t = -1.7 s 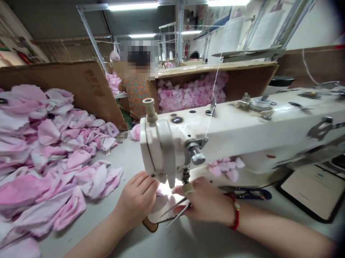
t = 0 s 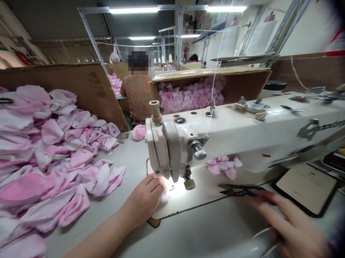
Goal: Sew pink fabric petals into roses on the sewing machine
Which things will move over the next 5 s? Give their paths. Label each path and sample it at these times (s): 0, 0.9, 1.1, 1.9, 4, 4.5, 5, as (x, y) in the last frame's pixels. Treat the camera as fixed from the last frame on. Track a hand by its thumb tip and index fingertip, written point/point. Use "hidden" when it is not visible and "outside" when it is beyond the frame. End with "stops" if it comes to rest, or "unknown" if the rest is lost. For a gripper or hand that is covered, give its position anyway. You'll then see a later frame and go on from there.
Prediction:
metal tweezers: hidden (170, 230) (170, 230) (171, 217) hidden hidden (283, 256)
left hand: (159, 191)/(169, 190) (163, 191)/(165, 194) (166, 190)/(170, 190) (164, 196)/(167, 202) (162, 192)/(170, 192) stops

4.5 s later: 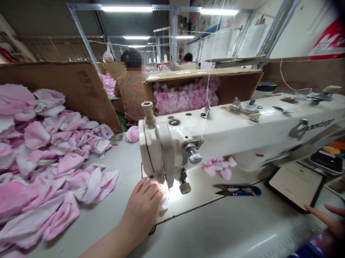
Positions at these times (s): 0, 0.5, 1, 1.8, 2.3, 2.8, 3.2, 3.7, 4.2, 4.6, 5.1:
metal tweezers: hidden (277, 255) (175, 193) (175, 190) (175, 190) (177, 189) (177, 188) (176, 190) hidden hidden hidden
partly sewn pink fabric rose: (163, 200) (163, 200) (157, 196) (153, 186) (153, 186) (151, 184) (151, 184) (155, 190) (152, 185) (150, 185) (151, 181)

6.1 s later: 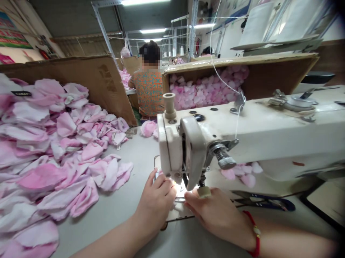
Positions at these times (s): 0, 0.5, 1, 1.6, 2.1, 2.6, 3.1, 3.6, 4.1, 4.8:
metal tweezers: (183, 200) (184, 199) (188, 200) (305, 238) hidden hidden hidden hidden (184, 198) (184, 198)
partly sewn pink fabric rose: (163, 177) (162, 176) (164, 177) (165, 177) (169, 183) (166, 179) (168, 186) (172, 189) (171, 191) (171, 194)
left hand: (173, 191)/(178, 190) (169, 191)/(177, 189) (172, 189)/(178, 188) (172, 191)/(179, 189) (173, 190)/(179, 190) (173, 193)/(178, 193) (163, 192)/(172, 195) (165, 188)/(173, 192) (167, 187)/(171, 191) (168, 188)/(177, 191)
right hand: (190, 202)/(192, 207) (188, 206)/(190, 204) (195, 201)/(197, 199) (298, 227)/(260, 199) unknown

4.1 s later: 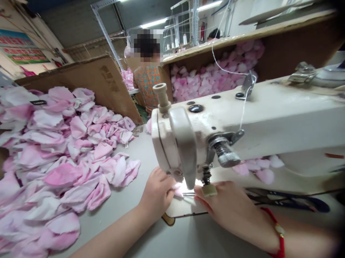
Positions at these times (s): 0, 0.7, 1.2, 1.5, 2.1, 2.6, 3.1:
metal tweezers: (191, 194) (191, 194) (197, 183) (197, 181) hidden hidden hidden
partly sewn pink fabric rose: (177, 188) (177, 191) (177, 189) (178, 187) (170, 174) (168, 171) (168, 169)
left hand: (172, 183)/(177, 187) (174, 185)/(183, 187) (174, 186)/(182, 187) (179, 187)/(184, 187) (180, 184)/(183, 188) (180, 186)/(182, 188) (178, 189)/(182, 192)
right hand: (201, 195)/(203, 200) (201, 194)/(204, 199) (210, 182)/(216, 186) (207, 181)/(214, 184) (207, 179)/(217, 190) (208, 178)/(215, 188) (208, 178)/(215, 187)

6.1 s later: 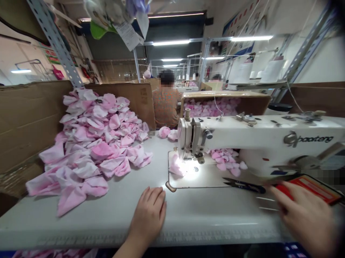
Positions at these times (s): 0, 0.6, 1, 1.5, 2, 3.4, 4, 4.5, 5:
metal tweezers: (271, 204) (221, 180) (200, 193) (199, 200) (196, 201) hidden hidden (223, 199) (200, 195)
small pink fabric petal: hidden (213, 175) (186, 187) (186, 191) (180, 194) (177, 193) (177, 193) (178, 190) (183, 190)
left hand: (163, 202)/(168, 194) (174, 200)/(181, 189) (186, 188)/(189, 187) (179, 198)/(187, 189) (183, 197)/(185, 191) (178, 193)/(180, 192) (179, 193)/(181, 193) (180, 194)/(180, 185) (186, 191)/(181, 180)
right hand: (272, 199)/(256, 186) (218, 180)/(213, 168) (198, 197)/(194, 182) (201, 201)/(197, 204) (203, 208)/(197, 202) unknown

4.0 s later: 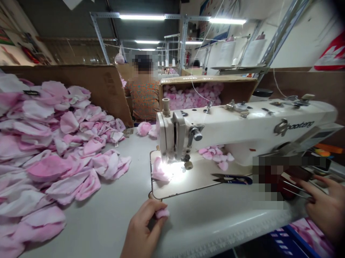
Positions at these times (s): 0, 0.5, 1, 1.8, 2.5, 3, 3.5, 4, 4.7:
metal tweezers: hidden (216, 207) (190, 211) (188, 219) (197, 179) (187, 166) hidden hidden hidden
small pink fabric petal: (162, 214) (163, 210) (169, 210) (168, 218) (183, 177) (176, 178) (171, 174) (172, 174) hidden
left hand: (164, 214)/(167, 211) (166, 215)/(165, 201) (173, 212)/(166, 196) (166, 218)/(163, 210) (159, 195)/(163, 193) (163, 177)/(165, 178) (166, 173)/(168, 175) stops

